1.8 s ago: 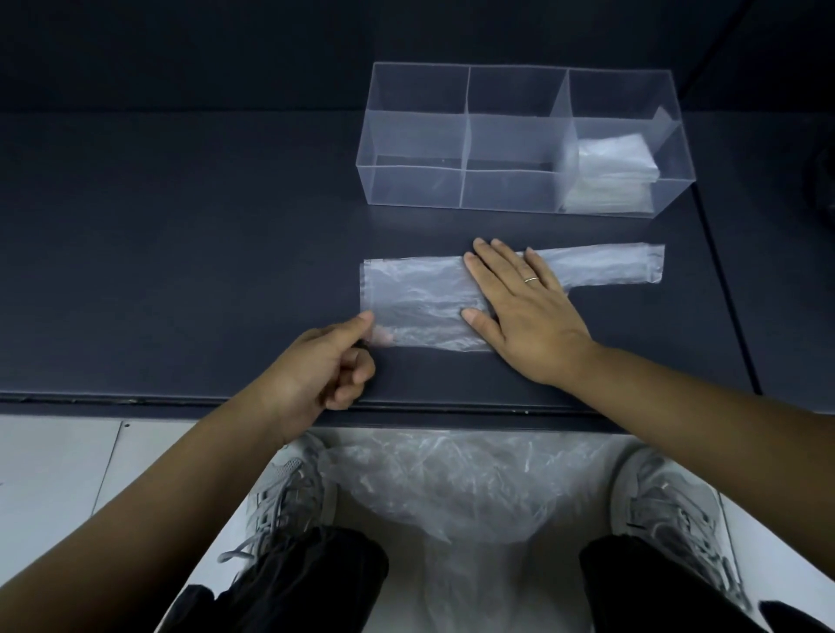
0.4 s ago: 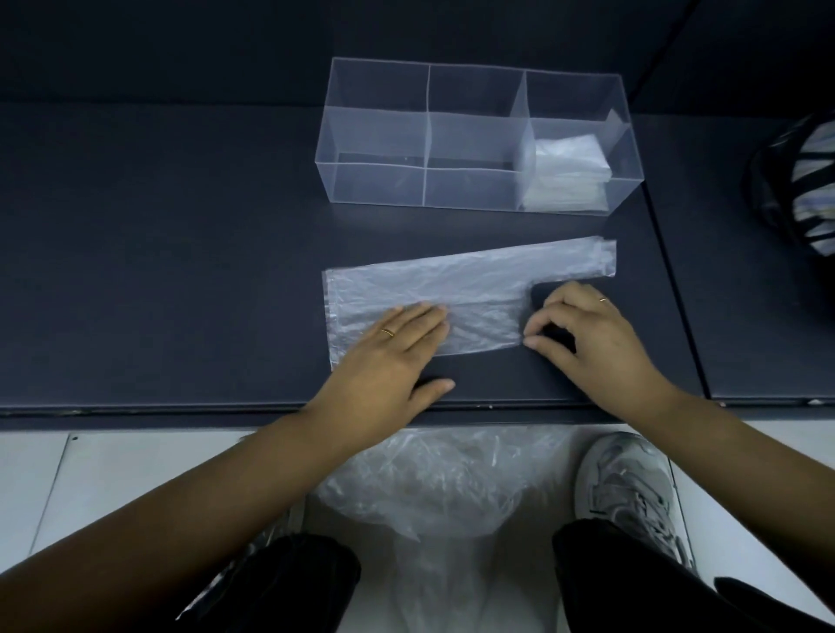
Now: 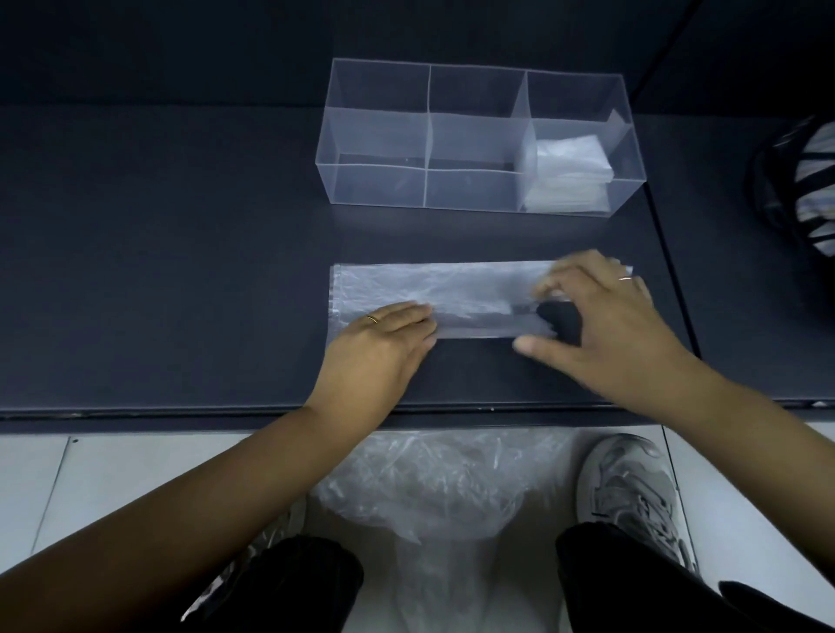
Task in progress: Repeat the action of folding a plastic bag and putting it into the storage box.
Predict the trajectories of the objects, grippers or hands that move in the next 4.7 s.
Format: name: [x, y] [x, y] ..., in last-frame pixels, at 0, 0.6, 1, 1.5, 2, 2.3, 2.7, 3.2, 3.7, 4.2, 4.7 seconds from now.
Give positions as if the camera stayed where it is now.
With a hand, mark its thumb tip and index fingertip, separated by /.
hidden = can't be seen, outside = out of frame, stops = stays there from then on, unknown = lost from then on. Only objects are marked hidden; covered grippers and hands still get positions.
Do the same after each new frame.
translucent plastic bag: [463, 296] [460, 291] [469, 289] [490, 277] [470, 288] [472, 287] [493, 317] [466, 295] [445, 303] [440, 298] [451, 290]
left hand: [422, 343]/[427, 329] [347, 289]/[348, 297] [454, 334]/[441, 285] [452, 355]/[436, 282] [454, 357]/[437, 282] [458, 356]/[440, 290] [482, 375]/[474, 293] [551, 312]/[577, 304] [414, 265]/[424, 285] [391, 243]/[381, 256] [458, 351]/[472, 323]
right hand: [515, 339]/[529, 306] [517, 280]/[522, 302] [510, 266]/[518, 289] [428, 317]/[426, 266] [594, 283]/[601, 249] [593, 269]/[598, 272] [629, 361]/[634, 346] [660, 223]/[567, 244] [490, 331]/[489, 322] [487, 312]/[494, 304] [502, 316]/[498, 303]

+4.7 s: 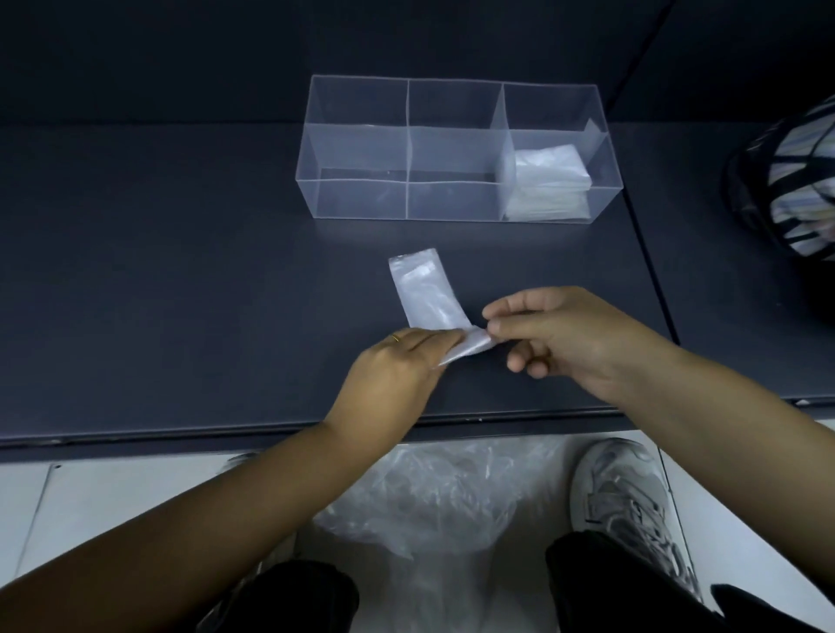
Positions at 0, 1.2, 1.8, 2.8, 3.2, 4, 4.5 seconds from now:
translucent plastic bag: [434, 301] [435, 309] [429, 303] [463, 165] [465, 185] stops
translucent plastic bag: [424, 496] [424, 496] [424, 496] [424, 496] [424, 496] [398, 492] [486, 395]
left hand: [443, 362]/[457, 334] [417, 301]/[413, 258] [437, 330]/[396, 259] [397, 179]/[399, 165] [398, 244]/[382, 178] [424, 365]/[404, 302] [423, 331]/[425, 342]
right hand: [486, 327]/[482, 314] [438, 290]/[442, 297] [458, 295]/[461, 285] [483, 158]/[503, 166] [485, 176]/[493, 152] [471, 529]/[481, 514] [532, 279]/[547, 291]

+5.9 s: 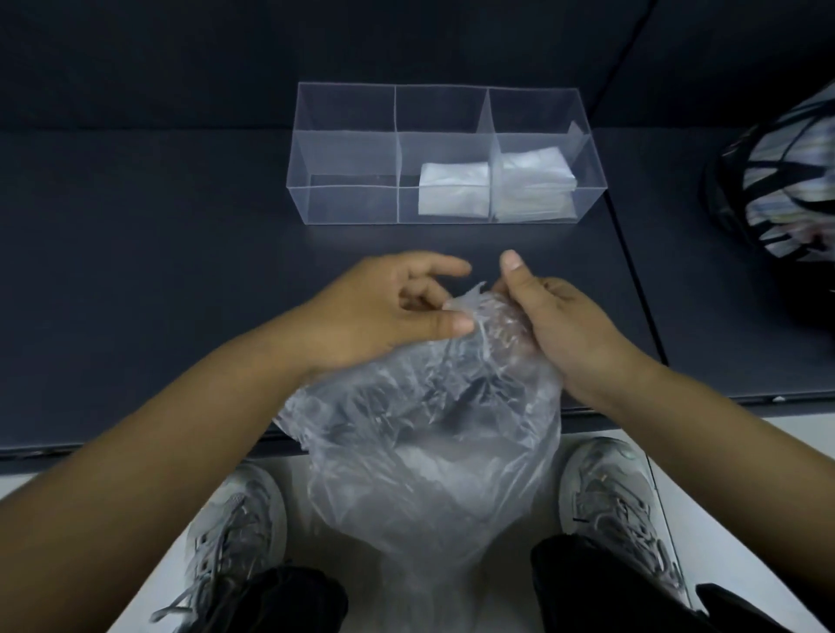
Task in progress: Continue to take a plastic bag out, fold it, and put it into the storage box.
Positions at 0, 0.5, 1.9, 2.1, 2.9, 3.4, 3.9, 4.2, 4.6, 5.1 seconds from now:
translucent plastic bag: [431, 424] [381, 343] [419, 306] [422, 316] [456, 335] [435, 312] [430, 326] [428, 334] [416, 344] [417, 348]
left hand: [473, 328]/[479, 278] [341, 259]/[347, 259] [277, 224]/[285, 237] [311, 281]/[317, 300] [434, 461]/[434, 460] [334, 380]/[346, 391] [350, 378]/[357, 390] [339, 393]/[342, 411] [349, 356]/[349, 362] [322, 309]/[321, 325]
right hand: [501, 251]/[481, 326] [585, 262]/[548, 288] [600, 212]/[614, 195] [564, 273]/[558, 273] [560, 394]/[563, 415] [594, 390]/[594, 365] [612, 357]/[613, 352] [619, 376]/[628, 376] [425, 314]/[431, 260] [451, 304]/[466, 244]

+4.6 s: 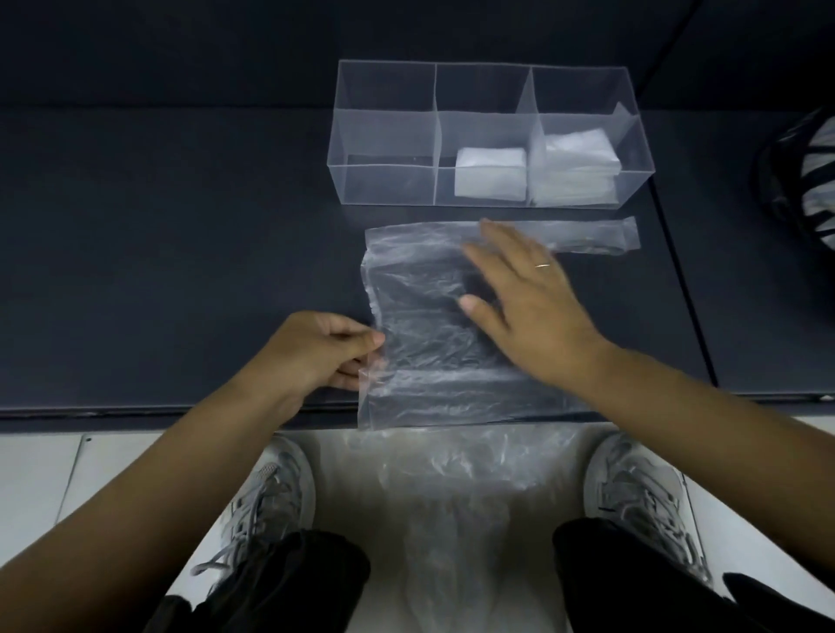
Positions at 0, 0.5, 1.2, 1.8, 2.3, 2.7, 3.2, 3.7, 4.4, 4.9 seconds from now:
translucent plastic bag: [450, 326] [451, 330] [462, 327] [459, 325] [456, 322] [451, 321] [430, 318] [424, 307] [429, 304] [438, 305]
left hand: [385, 335]/[383, 341] [360, 288]/[357, 304] [386, 241]/[373, 206] [422, 277]/[381, 220] [429, 331]/[399, 269] [415, 415]/[401, 336] [374, 396]/[397, 385] [321, 284]/[327, 289] [412, 333]/[386, 268] [410, 349]/[376, 278]
right hand: [462, 296]/[469, 242] [488, 286]/[503, 227] [584, 249]/[603, 223] [622, 229]/[636, 220] [496, 347]/[514, 290] [612, 341]/[640, 292] [474, 402]/[476, 392] [597, 272]/[601, 289] [548, 245]/[549, 217] [493, 294]/[500, 241]

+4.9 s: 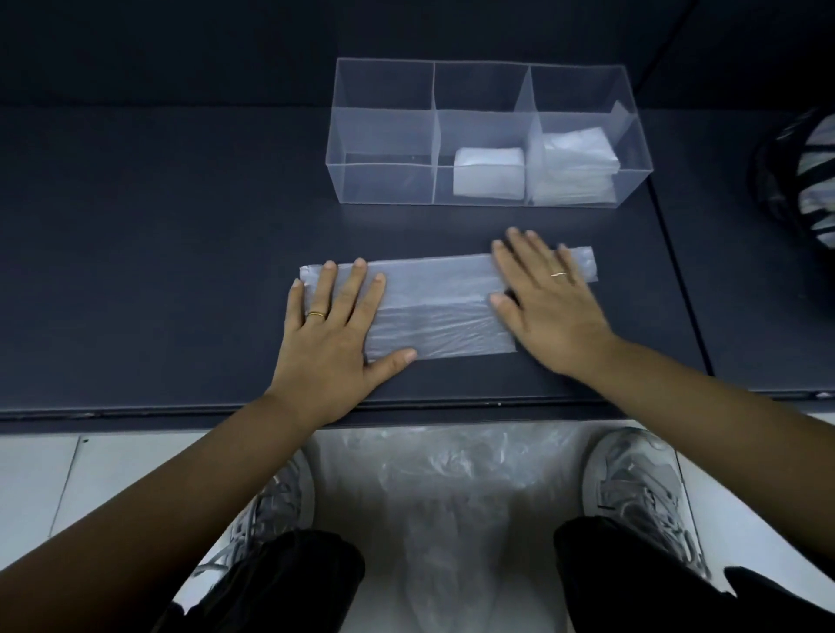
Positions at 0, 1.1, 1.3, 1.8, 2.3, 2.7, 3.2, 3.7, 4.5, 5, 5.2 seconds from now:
translucent plastic bag: [437, 304] [433, 294] [438, 287] [431, 287] [456, 273] [449, 285] [460, 289] [486, 320] [458, 314] [458, 314] [454, 303]
left hand: [410, 349]/[376, 277] [418, 339]/[425, 322] [381, 323]/[395, 318] [337, 294]/[354, 274] [441, 362]/[421, 295] [439, 360]/[419, 292] [438, 358]/[425, 298] [594, 430]/[579, 321] [446, 278]/[469, 283] [481, 335]/[473, 297] [489, 391]/[481, 333]
right hand: [492, 293]/[499, 240] [458, 354]/[449, 292] [487, 293]/[486, 297] [477, 274]/[509, 282] [425, 316]/[411, 269] [564, 274]/[565, 236] [594, 274]/[600, 279] [635, 364]/[640, 341] [499, 347]/[499, 333] [498, 339]/[501, 328] [501, 324]/[498, 333]

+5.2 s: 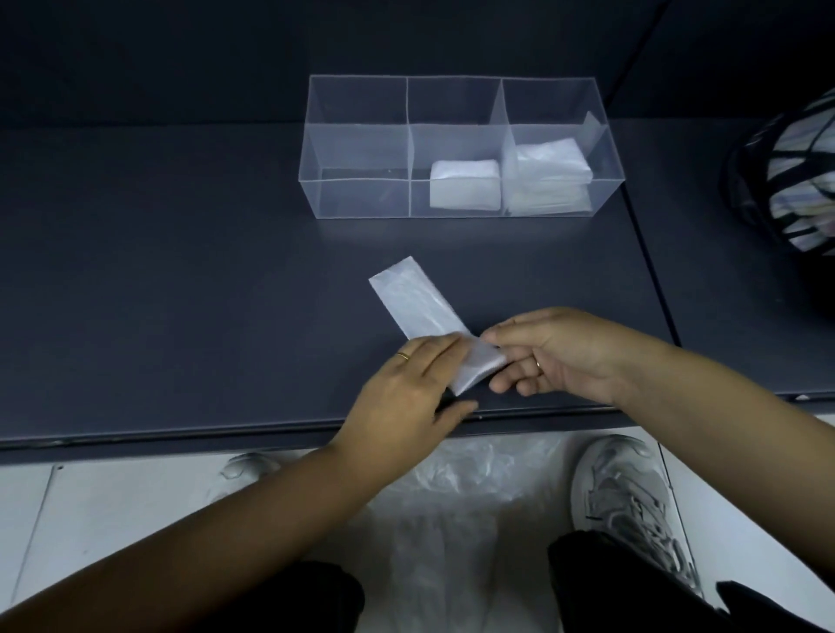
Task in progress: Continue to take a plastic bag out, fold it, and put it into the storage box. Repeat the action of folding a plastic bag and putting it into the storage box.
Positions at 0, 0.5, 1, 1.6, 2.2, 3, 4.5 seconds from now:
translucent plastic bag: [431, 317] [438, 308] [435, 306] [436, 304] [433, 312] [477, 151] [461, 184]
translucent plastic bag: [457, 472] [457, 472] [457, 472] [457, 472] [457, 472] [457, 472] [482, 474]
left hand: [469, 404]/[459, 346] [431, 301]/[445, 324] [421, 310]/[413, 276] [443, 339]/[412, 263] [456, 341]/[396, 278] [387, 193]/[388, 187] [385, 309]/[413, 309]
right hand: [477, 336]/[475, 346] [464, 343]/[457, 323] [451, 306]/[457, 309] [455, 309]/[474, 294] [454, 313]/[462, 303] [506, 148]/[514, 159] [502, 402]/[535, 427]

